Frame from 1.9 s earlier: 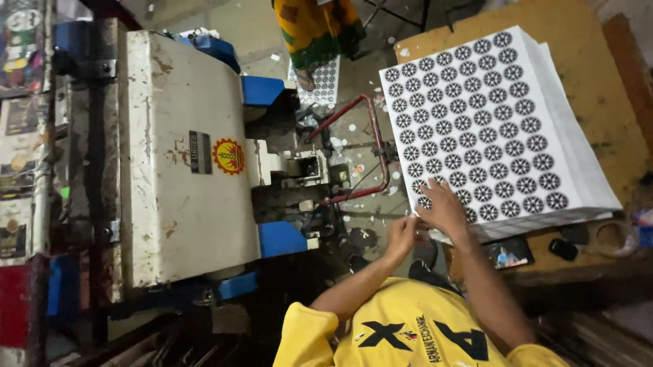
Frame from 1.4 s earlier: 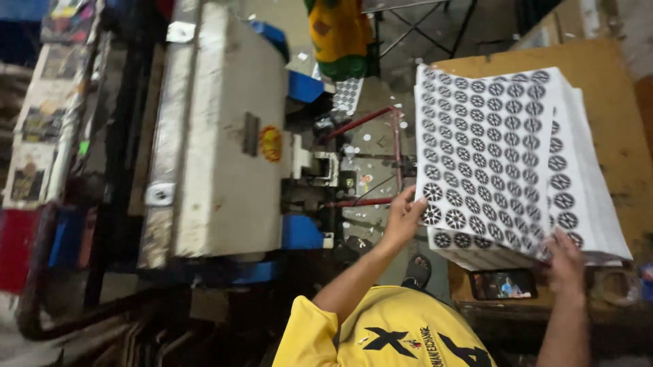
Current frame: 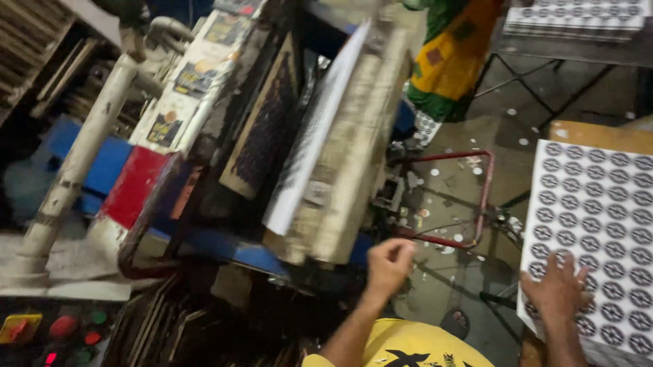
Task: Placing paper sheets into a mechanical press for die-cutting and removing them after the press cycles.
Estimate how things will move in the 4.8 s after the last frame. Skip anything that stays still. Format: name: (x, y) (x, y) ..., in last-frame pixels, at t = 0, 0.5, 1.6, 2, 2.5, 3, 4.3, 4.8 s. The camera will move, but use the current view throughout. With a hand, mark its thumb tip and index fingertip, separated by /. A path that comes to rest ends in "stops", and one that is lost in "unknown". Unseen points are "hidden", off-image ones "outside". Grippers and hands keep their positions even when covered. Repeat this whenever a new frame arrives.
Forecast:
sheet printed with black wheels: (597, 245) (617, 245) (423, 154) (378, 156) hidden hidden hidden hidden
sheet printed with black wheels: hidden hidden (579, 240) (579, 240) (579, 240) (581, 236) (371, 152) (331, 121)
left hand: (410, 249)/(413, 248) (505, 290)/(507, 287) (355, 196)/(356, 204) (313, 198)/(311, 203) (398, 244)/(402, 241) (486, 284)/(486, 282) (327, 191)/(325, 196) (297, 197)/(302, 196)
right hand: (519, 274)/(550, 250) (516, 282)/(531, 261) (481, 214)/(483, 199) (418, 211)/(421, 194) (499, 282)/(531, 262) (508, 287)/(523, 271) (425, 208)/(433, 191) (475, 251)/(490, 232)

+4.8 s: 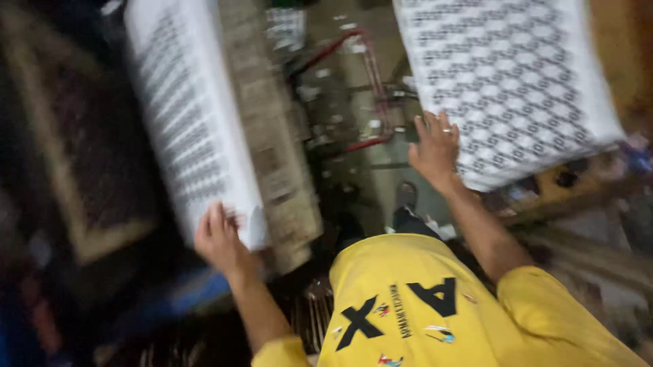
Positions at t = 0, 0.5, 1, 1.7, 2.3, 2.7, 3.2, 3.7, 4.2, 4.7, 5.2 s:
sheet printed with black wheels: (495, 82) (495, 82) (488, 89) (326, 89) (243, 98) hidden hidden hidden (245, 55) hidden hidden
sheet printed with black wheels: hidden hidden hidden (475, 94) (475, 94) (475, 94) (469, 85) (461, 91) (421, 67) (265, 91) hidden
left hand: (218, 206)/(223, 200) (424, 170)/(425, 167) (459, 143)/(462, 143) (279, 163)/(285, 166) (208, 191)/(205, 191) (338, 172)/(342, 177) (443, 158)/(434, 159) (436, 158)/(430, 161) (356, 136)/(362, 140) (222, 174)/(222, 178) (319, 190)/(324, 190)
right hand: (413, 144)/(417, 120) (439, 161)/(444, 134) (539, 137)/(557, 117) (406, 109)/(400, 92) (346, 152)/(337, 138) (451, 207)/(450, 205) (522, 198)/(515, 171) (565, 165)/(576, 157) (479, 108)/(479, 84) (309, 107)/(308, 99) (433, 148)/(446, 122)

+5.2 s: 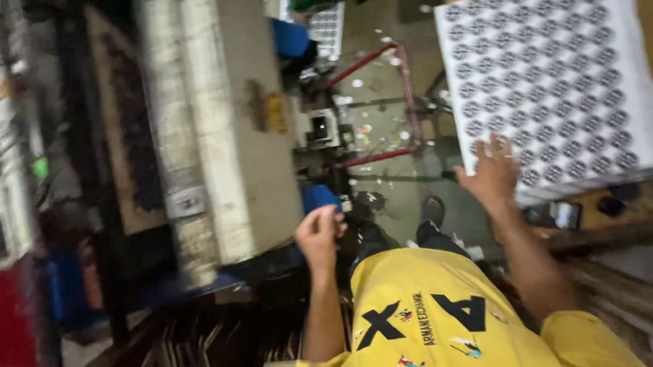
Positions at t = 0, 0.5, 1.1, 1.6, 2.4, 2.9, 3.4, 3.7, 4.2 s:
sheet printed with black wheels: (541, 92) (541, 92) (473, 107) (313, 105) hidden hidden hidden (227, 133) hidden
sheet printed with black wheels: hidden hidden (528, 123) (528, 123) (528, 123) (481, 96) (465, 108) (391, 111) (319, 105)
left hand: (330, 207)/(336, 206) (459, 179)/(462, 184) (426, 163)/(427, 153) (271, 164)/(271, 169) (340, 197)/(341, 194) (447, 175)/(451, 182) (459, 148)/(457, 132) (342, 175)/(349, 177) (262, 164)/(261, 168)
right hand: (458, 169)/(475, 142) (468, 168)/(476, 149) (552, 157)/(550, 136) (375, 124)/(373, 106) (456, 176)/(475, 144) (459, 172)/(469, 147) (576, 157)/(587, 138) (476, 136)/(463, 121) (364, 134)/(363, 118)

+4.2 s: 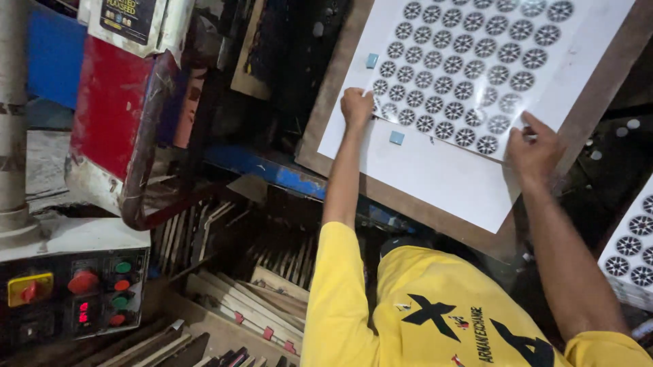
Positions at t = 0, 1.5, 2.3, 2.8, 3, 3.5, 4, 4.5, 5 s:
sheet printed with black wheels: (633, 250) outside (504, 66) (419, 42) (408, 37) (408, 37) (408, 37) (408, 37) hidden
sheet printed with black wheels: hidden hidden outside outside outside outside outside (624, 118) (454, 57)
left hand: (373, 93)/(367, 97) (566, 238)/(566, 243) (391, 101)/(386, 104) (331, 104)/(325, 103) (371, 143)/(374, 134) (571, 257)/(575, 248) (636, 245)/(638, 236) (463, 161)/(464, 163) (362, 95)/(358, 102)
right hand: (517, 134)/(530, 116) (583, 241)/(612, 221) (556, 132)/(570, 110) (540, 157)/(551, 139) (591, 220)/(634, 199) (589, 245)/(610, 225) outside (642, 216)/(648, 186) (492, 144)/(508, 122)

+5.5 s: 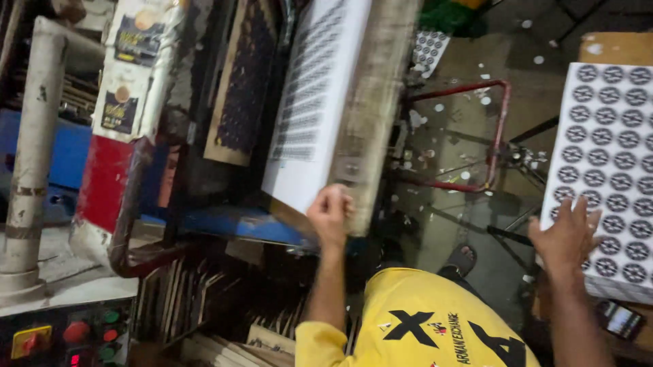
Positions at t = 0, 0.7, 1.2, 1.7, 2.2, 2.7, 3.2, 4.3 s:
sheet printed with black wheels: (607, 168) outside (624, 160) (405, 103) (366, 111) hidden hidden hidden
sheet printed with black wheels: hidden hidden (624, 208) (624, 208) (624, 208) (624, 208) (566, 169) (412, 100)
left hand: (341, 188)/(347, 189) (558, 239)/(559, 244) (542, 209)/(548, 201) (342, 154)/(343, 159) (300, 161)/(295, 162) (436, 216)/(439, 216) (514, 224)/(517, 233) (337, 144)/(337, 151)
right hand: (530, 220)/(559, 200) (577, 237)/(579, 229) (642, 263)/(643, 242) (474, 153)/(481, 134) (439, 172)/(441, 158) (514, 239)/(542, 212) (532, 229)/(553, 209) (450, 149)/(458, 129)

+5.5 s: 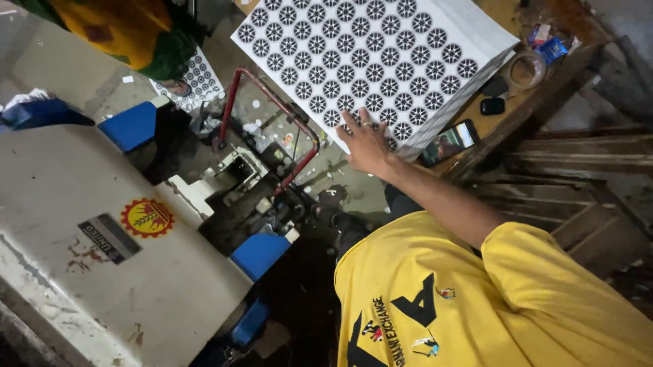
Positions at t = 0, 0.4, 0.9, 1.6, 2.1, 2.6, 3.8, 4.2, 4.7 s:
sheet printed with black wheels: (357, 56) (357, 56) (354, 85) (183, 192) hidden hidden hidden hidden hidden
sheet printed with black wheels: hidden hidden (419, 44) (419, 44) (419, 44) (343, 72) (227, 147) (184, 202) hidden
left hand: (259, 151)/(259, 141) (301, 163)/(302, 152) (311, 166)/(306, 157) (190, 267)/(190, 269) (245, 268)/(248, 258) (350, 168)/(357, 167) (191, 240)/(196, 242) (179, 284)/(177, 284) (317, 210)/(319, 204)
right hand: (351, 158)/(339, 126) (352, 147)/(357, 151) (434, 79)/(434, 52) (214, 188)/(204, 181) (346, 159)/(342, 129) (353, 155)/(352, 148) (241, 176)/(230, 158) (272, 176)/(261, 169) (346, 168)/(339, 143)

